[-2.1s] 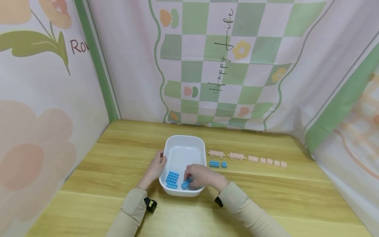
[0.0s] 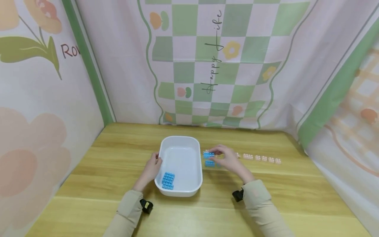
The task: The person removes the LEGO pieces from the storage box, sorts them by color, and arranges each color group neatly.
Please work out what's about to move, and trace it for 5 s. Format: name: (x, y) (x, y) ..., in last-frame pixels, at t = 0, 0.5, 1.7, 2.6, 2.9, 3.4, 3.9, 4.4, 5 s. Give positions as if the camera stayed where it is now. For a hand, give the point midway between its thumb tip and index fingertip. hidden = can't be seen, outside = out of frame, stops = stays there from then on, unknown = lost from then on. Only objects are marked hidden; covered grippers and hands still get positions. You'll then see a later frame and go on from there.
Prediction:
blue LEGO brick: (209, 155) (221, 155) (229, 161) (229, 165) stops
right hand: (216, 155) (229, 156) (238, 162) (238, 165) (237, 166) (236, 165) (240, 164) (242, 159) (223, 154)

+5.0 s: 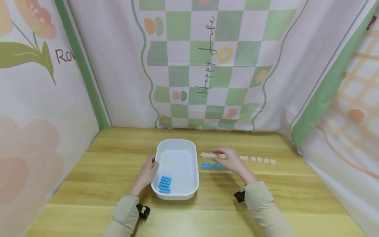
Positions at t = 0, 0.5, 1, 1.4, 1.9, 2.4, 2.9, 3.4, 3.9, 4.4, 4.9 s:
blue LEGO brick: (166, 180) (166, 180) (166, 180) (166, 180) (166, 180) (166, 180) (167, 178) (167, 178) (167, 177) (169, 172) (176, 163)
right hand: (219, 156) (202, 157) (187, 164) (180, 168) (176, 172) (175, 177) (176, 176) (177, 178) (177, 176) (179, 170) (185, 163)

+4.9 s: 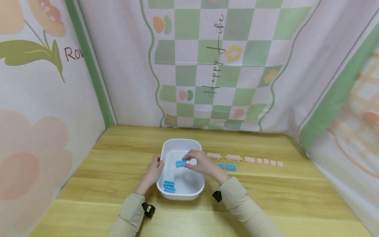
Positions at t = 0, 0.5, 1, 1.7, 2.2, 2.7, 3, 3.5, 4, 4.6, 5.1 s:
blue LEGO brick: (181, 163) (194, 156) (208, 152) (227, 154) (236, 157) (242, 159) (245, 162) (246, 165) (244, 167) stops
right hand: (191, 163) (204, 156) (219, 152) (237, 154) (247, 157) (253, 159) (255, 162) (256, 165) (254, 167) stops

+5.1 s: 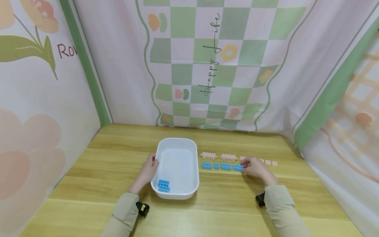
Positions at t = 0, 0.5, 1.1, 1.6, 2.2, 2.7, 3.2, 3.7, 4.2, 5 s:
right hand: (249, 168) (249, 160) (232, 153) (210, 156) (189, 164) (179, 170) (174, 175) (173, 181) stops

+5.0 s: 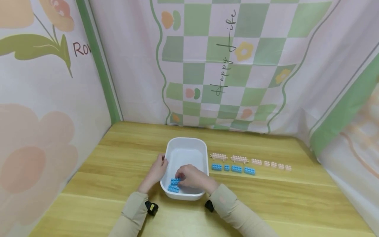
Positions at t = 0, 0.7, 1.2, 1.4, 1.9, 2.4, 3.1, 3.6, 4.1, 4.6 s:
blue LEGO brick: (175, 182) (176, 178) (180, 171) (180, 172) (191, 165) (206, 161) (232, 160) (247, 162) (257, 165) (263, 168)
right hand: (184, 182) (185, 177) (188, 172) (188, 172) (199, 167) (215, 162) (241, 161) (257, 163) (268, 165) (273, 168)

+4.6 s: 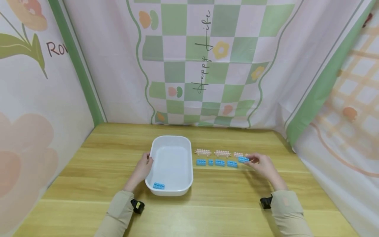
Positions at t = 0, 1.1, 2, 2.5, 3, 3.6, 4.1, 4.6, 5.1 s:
right hand: (253, 160) (254, 164) (253, 166) (252, 163) (249, 154) (227, 151) (206, 152) (189, 157) (178, 164)

